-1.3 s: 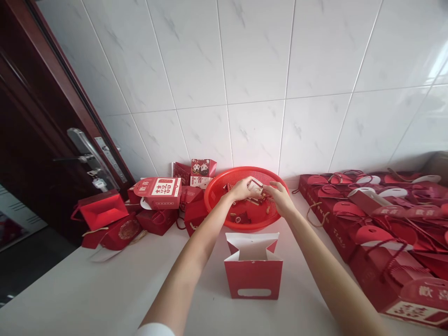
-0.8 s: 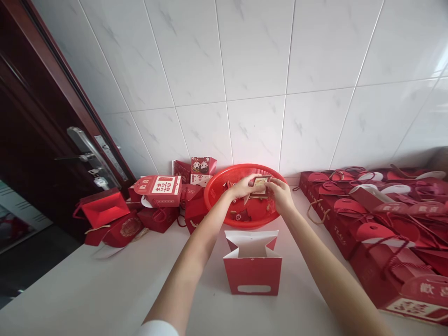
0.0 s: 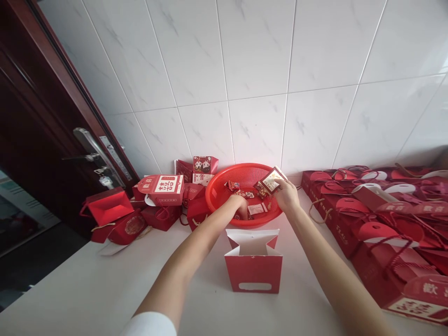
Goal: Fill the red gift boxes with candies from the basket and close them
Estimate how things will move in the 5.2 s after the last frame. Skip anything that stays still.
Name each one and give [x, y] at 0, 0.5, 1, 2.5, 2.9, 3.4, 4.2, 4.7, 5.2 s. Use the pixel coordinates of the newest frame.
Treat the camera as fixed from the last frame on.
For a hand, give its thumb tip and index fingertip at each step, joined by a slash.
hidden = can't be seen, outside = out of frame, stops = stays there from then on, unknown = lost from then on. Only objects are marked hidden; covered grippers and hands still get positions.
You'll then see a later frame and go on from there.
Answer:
left hand: [244, 226]/[246, 216] [252, 191]/[254, 189] [254, 207]/[256, 199] [259, 179]/[261, 175] [264, 185]/[265, 179] [264, 180]/[265, 175] [260, 182]/[264, 180] [263, 178]/[260, 183] [264, 180]/[261, 186]
right hand: [273, 179]/[279, 180] [273, 180]/[275, 178] [272, 180]/[275, 178] [272, 179]/[273, 175] [268, 179]/[275, 174] [267, 181]/[275, 175] [267, 175]/[271, 176] stops

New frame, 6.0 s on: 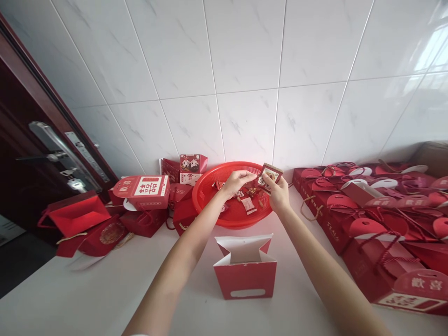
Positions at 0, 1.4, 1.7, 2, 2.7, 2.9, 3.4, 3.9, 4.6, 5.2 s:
red plastic candy basket: [234, 195] [234, 195] [234, 195] [234, 195] [239, 194] [244, 187] [247, 178] stops
handful of candies with a brown and cream packet: [270, 176] [271, 178] [272, 179] [271, 180] [266, 181] [268, 184] [273, 181] [284, 179] [281, 183] [285, 188]
left hand: [259, 176]/[256, 181] [248, 187]/[251, 189] [243, 189]/[241, 186] [245, 194]/[244, 193] [246, 199]/[247, 194] [251, 190]/[251, 182] [249, 188]/[256, 177] [237, 190]/[245, 182] [233, 196]/[238, 185] [251, 197]/[258, 190]
right hand: [262, 173]/[264, 173] [263, 174]/[269, 176] [265, 175]/[271, 175] [264, 175]/[270, 176] [262, 183]/[266, 179] [263, 185]/[267, 181] [266, 180]/[270, 180] [280, 174]/[286, 171] [275, 178]/[279, 176] [282, 183]/[285, 178]

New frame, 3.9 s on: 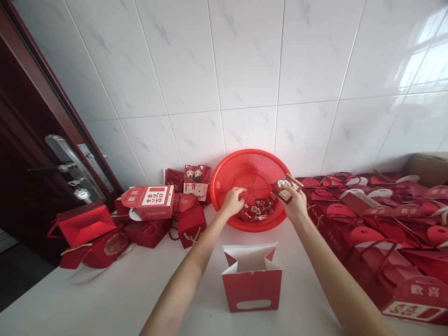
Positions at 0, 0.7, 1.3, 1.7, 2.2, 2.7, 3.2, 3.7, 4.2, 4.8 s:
red paper gift bag with window: [252, 282] [252, 282] [252, 282] [252, 282] [252, 282] [252, 282] [252, 282] [256, 271] [264, 281] [261, 274]
red plastic candy basket: [251, 189] [250, 192] [252, 190] [252, 189] [249, 193] [247, 213] stops
handful of candies with a brown and cream packet: [286, 189] [283, 193] [287, 197] [291, 195] [292, 191] [285, 191] [293, 187] [283, 218] [271, 235] [266, 229]
left hand: [240, 199]/[248, 192] [236, 205]/[241, 194] [254, 206]/[261, 199] [273, 208]/[274, 205] [267, 211]/[270, 209] [258, 192]/[264, 185] [250, 210]/[252, 208] [250, 261]/[252, 240] [258, 270]/[258, 242] [255, 272]/[259, 237]
right hand: [282, 184]/[287, 181] [278, 188]/[281, 186] [284, 192]/[287, 187] [289, 191]/[292, 187] [290, 188]/[292, 184] [281, 186]/[280, 181] [288, 187]/[289, 180] [280, 223]/[277, 210] [269, 245]/[253, 235] [260, 239]/[257, 230]

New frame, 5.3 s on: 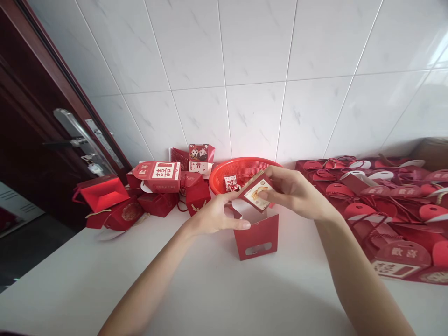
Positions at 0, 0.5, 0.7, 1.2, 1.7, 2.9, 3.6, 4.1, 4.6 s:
red paper gift bag with window: [255, 232] [257, 234] [257, 233] [257, 232] [257, 232] [246, 216] stops
handful of candies with a brown and cream packet: [258, 193] [260, 208] [258, 214] [258, 230] [257, 249] [248, 238] [247, 236] [249, 235] [252, 233]
left hand: [252, 226]/[255, 200] [253, 228]/[256, 197] [252, 228]/[255, 197] [253, 227]/[255, 197] [252, 223]/[255, 197] [226, 184]/[227, 172] [231, 190]/[230, 178] [234, 194]/[236, 189] [235, 187]/[240, 186]
right hand: [258, 192]/[254, 190] [259, 210]/[250, 211] [255, 217]/[243, 214] [256, 218]/[253, 231] [246, 213]/[250, 222] [251, 186]/[256, 190] [259, 180]/[259, 182] [255, 184]/[258, 186] [256, 183]/[259, 185]

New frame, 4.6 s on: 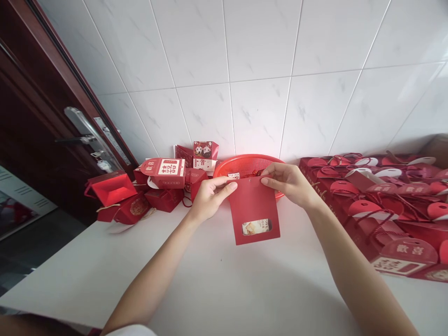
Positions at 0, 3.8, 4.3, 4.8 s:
red gift box with cord handles and white label: [163, 172] [163, 172] [200, 196] [248, 227]
right hand: [261, 179]/[263, 181] [295, 244]/[287, 239] [285, 248]/[278, 248] [291, 239]/[287, 228]

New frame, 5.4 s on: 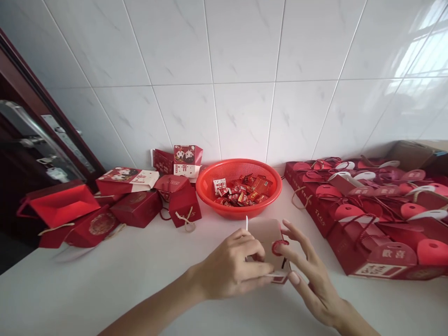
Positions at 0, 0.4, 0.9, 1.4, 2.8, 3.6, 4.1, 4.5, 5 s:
red gift box with cord handles and white label: [266, 252] [261, 254] [254, 256] stops
left hand: [273, 280]/[272, 273] [258, 257]/[261, 229] [239, 198]/[244, 197] [232, 187]/[230, 183] unknown
right hand: [290, 271]/[276, 249] [291, 250]/[287, 245] [315, 215]/[308, 228] [264, 183]/[264, 189] [258, 170]/[258, 169] [255, 172]/[254, 170] [256, 173]/[256, 171] [254, 172]/[255, 168] [255, 170]/[258, 169]

